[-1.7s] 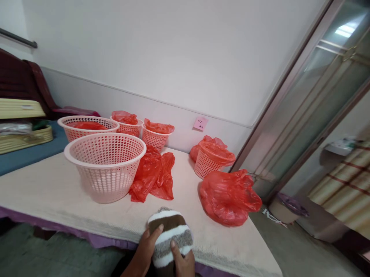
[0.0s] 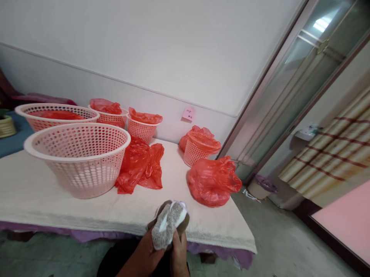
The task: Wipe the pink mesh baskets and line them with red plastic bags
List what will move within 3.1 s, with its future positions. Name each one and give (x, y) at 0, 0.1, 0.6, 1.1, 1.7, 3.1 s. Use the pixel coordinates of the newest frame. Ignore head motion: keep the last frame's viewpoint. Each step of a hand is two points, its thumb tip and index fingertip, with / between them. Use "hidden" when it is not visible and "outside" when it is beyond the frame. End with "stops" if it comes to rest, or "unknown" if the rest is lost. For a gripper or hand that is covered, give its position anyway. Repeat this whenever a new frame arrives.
brown, grey and white striped cloth: (169, 222) (170, 224) (167, 224) (166, 226) (168, 225) (166, 213)
left hand: (167, 244)/(171, 225) (168, 245)/(171, 225) (160, 225)/(161, 219) (158, 227)/(161, 220) (165, 241)/(166, 225) (160, 229)/(156, 231)

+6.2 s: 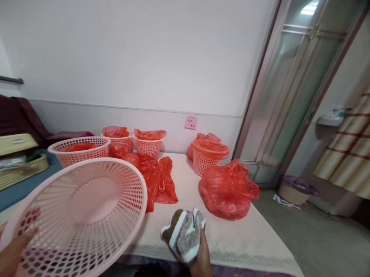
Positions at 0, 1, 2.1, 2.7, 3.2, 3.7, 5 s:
brown, grey and white striped cloth: (184, 233) (187, 233) (181, 232) (135, 231) (173, 233) (201, 233) (206, 236)
empty pink mesh basket: hidden (127, 229) (105, 234) (114, 220) (124, 221) (160, 219) (165, 206)
right hand: (199, 223)/(189, 219) (197, 222)/(187, 217) (196, 222)/(185, 217) (141, 250)/(147, 212) (170, 228)/(178, 218) (196, 229)/(205, 224) (201, 233)/(208, 227)

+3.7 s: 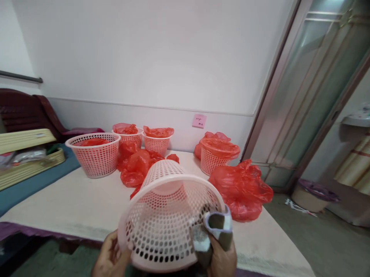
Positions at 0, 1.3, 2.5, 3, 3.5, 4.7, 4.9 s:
brown, grey and white striped cloth: (210, 232) (217, 236) (208, 238) (176, 250) hidden (168, 243) (179, 233)
empty pink mesh basket: (169, 215) (174, 203) (165, 199) (170, 199) (176, 205) (200, 251) (203, 252)
left hand: (128, 239)/(126, 229) (141, 234)/(140, 229) (147, 231)/(146, 223) (157, 236)/(155, 231) (151, 241)/(151, 230) (155, 260)/(158, 249) (158, 261)/(160, 239)
right hand: (206, 228)/(215, 223) (211, 232)/(218, 227) (200, 237)/(205, 228) (172, 251)/(170, 245) unknown

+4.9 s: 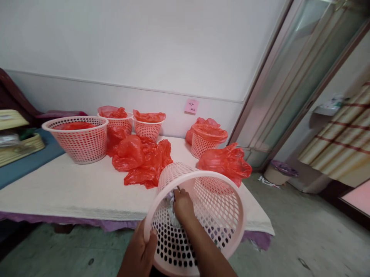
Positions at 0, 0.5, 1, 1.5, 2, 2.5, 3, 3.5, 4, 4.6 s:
brown, grey and white striped cloth: (172, 206) (166, 237) (162, 225) (170, 210) (167, 221) (172, 232) (165, 222) (176, 207) (171, 236) (159, 223)
empty pink mesh basket: (193, 217) (191, 212) (196, 210) (198, 213) (197, 213) (198, 208) (200, 216) (203, 219) (197, 213) (194, 217)
left hand: (155, 228)/(155, 211) (152, 213)/(153, 201) (160, 193)/(162, 193) (158, 202)/(163, 196) (155, 195)/(159, 192) (163, 183)/(164, 185) (158, 199)/(162, 195) (165, 206)/(169, 195) (159, 188)/(162, 185) (148, 199)/(152, 193)
right hand: (174, 201)/(171, 194) (169, 229)/(159, 219) (159, 251)/(163, 217) (178, 224)/(170, 208) (175, 241)/(166, 228) (176, 255)/(170, 228) (166, 243)/(160, 219) (178, 215)/(175, 206) (174, 258)/(168, 233) (162, 242)/(155, 222)

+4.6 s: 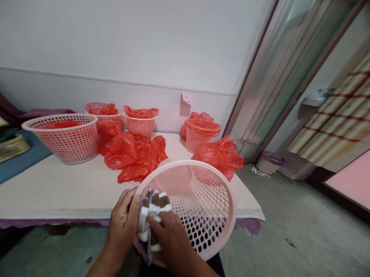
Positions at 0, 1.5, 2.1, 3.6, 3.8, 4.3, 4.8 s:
brown, grey and white striped cloth: (152, 219) (147, 223) (158, 232) (158, 236) (165, 236) (150, 232) (168, 205)
empty pink mesh basket: (185, 210) (183, 211) (185, 208) (179, 204) (179, 201) (181, 193) (179, 212)
left hand: (139, 195)/(143, 189) (139, 200)/(143, 193) (143, 192)/(147, 185) (142, 188)/(146, 181) (146, 181)/(149, 175) (143, 200)/(143, 192) (142, 203)/(147, 192)
right hand: (156, 236)/(148, 217) (149, 235)/(142, 215) (161, 259)/(154, 246) (164, 256)/(164, 250) (172, 252)/(167, 242) (154, 242)/(152, 227) (177, 210)/(174, 208)

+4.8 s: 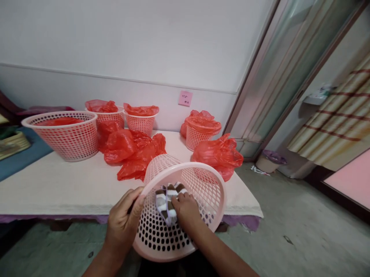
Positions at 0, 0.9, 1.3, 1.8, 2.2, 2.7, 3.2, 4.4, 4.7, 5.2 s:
brown, grey and white striped cloth: (168, 202) (152, 230) (148, 227) (163, 204) (151, 220) (150, 233) (146, 230) (150, 232) (144, 229) (165, 202)
empty pink mesh basket: (179, 208) (174, 201) (179, 197) (177, 214) (176, 211) (175, 204) (176, 210) (178, 198) (180, 207) (183, 217)
left hand: (142, 199)/(147, 189) (139, 179)/(140, 177) (138, 195)/(137, 189) (142, 199)/(145, 189) (139, 192)/(141, 184) (141, 184)/(141, 180) (131, 192)/(133, 185) (141, 189)/(139, 183) (135, 197)/(135, 190) (146, 200)/(149, 189)
right hand: (177, 207)/(173, 204) (160, 257)/(154, 229) (148, 248)/(152, 215) (169, 208)/(167, 206) (156, 241)/(152, 231) (159, 246)/(151, 236) (154, 251)/(151, 238) (157, 246)/(152, 227) (146, 248)/(142, 229) (173, 213)/(167, 204)

